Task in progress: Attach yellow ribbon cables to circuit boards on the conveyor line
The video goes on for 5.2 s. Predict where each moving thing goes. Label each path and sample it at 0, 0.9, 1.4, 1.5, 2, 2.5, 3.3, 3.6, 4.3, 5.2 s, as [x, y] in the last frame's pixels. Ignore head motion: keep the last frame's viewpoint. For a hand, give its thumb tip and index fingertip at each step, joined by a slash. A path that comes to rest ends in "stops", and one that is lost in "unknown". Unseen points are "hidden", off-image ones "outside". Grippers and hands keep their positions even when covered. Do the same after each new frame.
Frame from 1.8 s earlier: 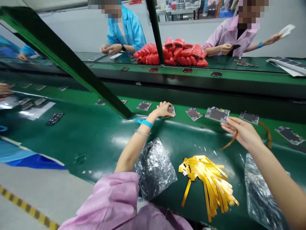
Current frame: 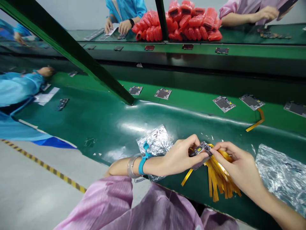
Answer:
grey circuit board: [201, 153] [195, 164] [194, 165] [194, 164] [195, 163] [198, 163] [199, 154] [229, 107] [252, 107] [252, 107]
grey circuit board: [136, 91] [136, 91] [136, 91] [136, 91] [136, 91] [136, 91] [136, 91] [136, 91] [173, 95] [205, 159]
yellow ribbon cable: [224, 155] [215, 167] [212, 169] [211, 167] [212, 167] [214, 169] [218, 155] [256, 129] [274, 123] [274, 123]
left hand: [210, 155]/[196, 151] [209, 167]/[207, 159] [209, 171]/[205, 163] [209, 169]/[206, 163] [210, 168]/[205, 162] [213, 170]/[208, 163] [212, 147]/[206, 148] [183, 100]/[182, 96] [173, 97]/[173, 94] [206, 159]/[196, 155]
right hand: [211, 151]/[213, 152] [212, 165]/[215, 169] [208, 168]/[212, 174] [208, 166]/[212, 172] [207, 167]/[209, 173] [209, 170]/[210, 176] [207, 159]/[208, 163] [238, 110]/[234, 114] [198, 152]/[199, 154] [215, 154]/[215, 154]

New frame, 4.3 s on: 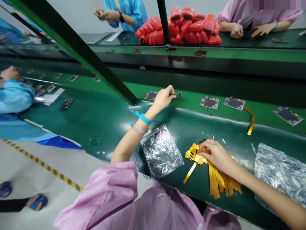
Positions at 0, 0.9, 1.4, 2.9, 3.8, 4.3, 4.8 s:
grey circuit board: [176, 95] [208, 153] [209, 151] [199, 162] [198, 162] [200, 155] [269, 113]
yellow ribbon cable: hidden [227, 151] [228, 151] [226, 171] [223, 174] [218, 152] [287, 125]
left hand: [176, 97]/[175, 95] [207, 156]/[198, 152] [208, 157]/[200, 153] [215, 172]/[206, 169] [213, 174]/[204, 168] [212, 147]/[208, 149] [199, 106]/[198, 95]
right hand: [199, 151]/[201, 153] [216, 151]/[216, 152] [221, 153]/[218, 153] [214, 169]/[219, 179] [210, 175]/[215, 185] [209, 161]/[211, 165] [235, 112]/[236, 108]

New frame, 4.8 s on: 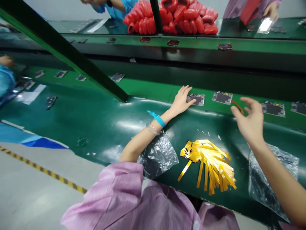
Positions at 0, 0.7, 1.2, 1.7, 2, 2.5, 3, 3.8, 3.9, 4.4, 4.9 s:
grey circuit board: [196, 100] [204, 102] [207, 99] [208, 146] [207, 146] [207, 147] [207, 152] [193, 166] [192, 166] [192, 165] [190, 163]
yellow ribbon cable: hidden hidden [215, 148] [235, 149] [236, 152] [236, 152] [233, 156] [224, 184] [223, 184] [217, 175] [215, 169]
left hand: [194, 101]/[193, 89] [200, 108]/[204, 94] [206, 101]/[199, 100] [209, 149]/[194, 145] [209, 153]/[195, 150] [210, 153]/[197, 150] [212, 156]/[198, 148] [209, 170]/[210, 165] [209, 171]/[207, 166] [211, 172]/[201, 167] [209, 166]/[200, 163]
right hand: [230, 107]/[231, 103] [197, 144]/[198, 144] [209, 137]/[208, 140] [220, 143]/[219, 143] [222, 146]/[220, 145] [223, 146]/[222, 145] [223, 153]/[221, 149] [210, 166]/[216, 176] [210, 166]/[215, 176] [207, 169]/[211, 176] [208, 161]/[206, 171]

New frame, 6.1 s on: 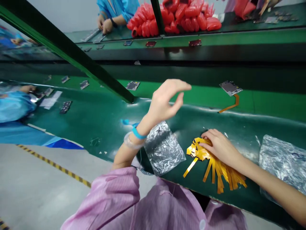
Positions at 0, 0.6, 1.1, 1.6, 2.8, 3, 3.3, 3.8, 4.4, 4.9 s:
grey circuit board: hidden [179, 87] [194, 98] [200, 131] [202, 149] [200, 152] [197, 153] [197, 151] stops
yellow ribbon cable: hidden hidden [211, 147] [233, 129] [223, 153] [218, 155] [213, 158] stops
right hand: [201, 142]/[203, 143] [205, 139]/[207, 144] [204, 143]/[210, 147] [222, 132]/[220, 133] [224, 150]/[226, 160] [218, 154]/[219, 162] [215, 160]/[218, 168] [215, 160]/[219, 169] [214, 161]/[218, 172] [216, 161]/[220, 172]

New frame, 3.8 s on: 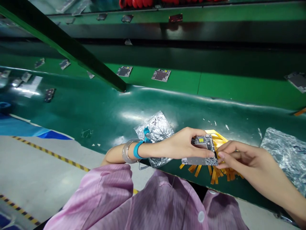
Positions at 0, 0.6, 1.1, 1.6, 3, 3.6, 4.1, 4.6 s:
grey circuit board: [200, 151] [200, 153] [200, 152] [201, 153] [274, 72] stops
grey circuit board: [125, 71] [125, 71] [125, 71] [125, 71] [156, 74] [161, 71] [189, 125] [214, 151]
yellow ribbon cable: [221, 160] [221, 159] [221, 157] [221, 160] outside stops
yellow ribbon cable: hidden hidden hidden hidden hidden [206, 137] [227, 122] [236, 141]
left hand: [222, 161]/[212, 152] [219, 160]/[212, 152] [222, 161]/[211, 150] [219, 160]/[210, 149] [161, 81]/[159, 69] [164, 76]/[163, 71] [200, 117]/[189, 113] [219, 142]/[204, 137]
right hand: [217, 157]/[220, 165] [216, 157]/[219, 168] [217, 157]/[221, 168] [218, 158]/[221, 169] [262, 94]/[272, 86] [199, 136]/[201, 137] [218, 125]/[214, 126] [224, 139]/[222, 139]

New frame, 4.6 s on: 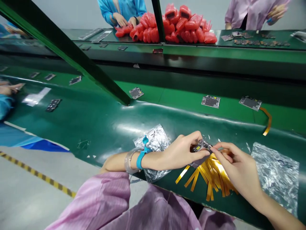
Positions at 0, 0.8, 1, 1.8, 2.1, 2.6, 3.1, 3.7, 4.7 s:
grey circuit board: [200, 152] [199, 152] [199, 152] [193, 164] [194, 163] [195, 164] [194, 162] [197, 157] [235, 98]
yellow ribbon cable: [225, 152] [224, 154] [225, 152] [232, 185] [228, 183] [226, 181] [228, 183] [223, 162] [249, 116]
left hand: [210, 153]/[198, 148] [212, 154]/[198, 151] [212, 154]/[198, 151] [212, 171]/[209, 163] [211, 172]/[206, 165] [212, 173]/[206, 165] [211, 170]/[208, 163] [212, 161]/[206, 158] [171, 100]/[174, 92]
right hand: [215, 150]/[214, 151] [217, 150]/[215, 151] [217, 152]/[215, 152] [215, 170]/[224, 180] [214, 171]/[221, 180] [215, 172]/[222, 182] [209, 171]/[209, 177] [214, 155]/[206, 161] [233, 132]/[231, 131]

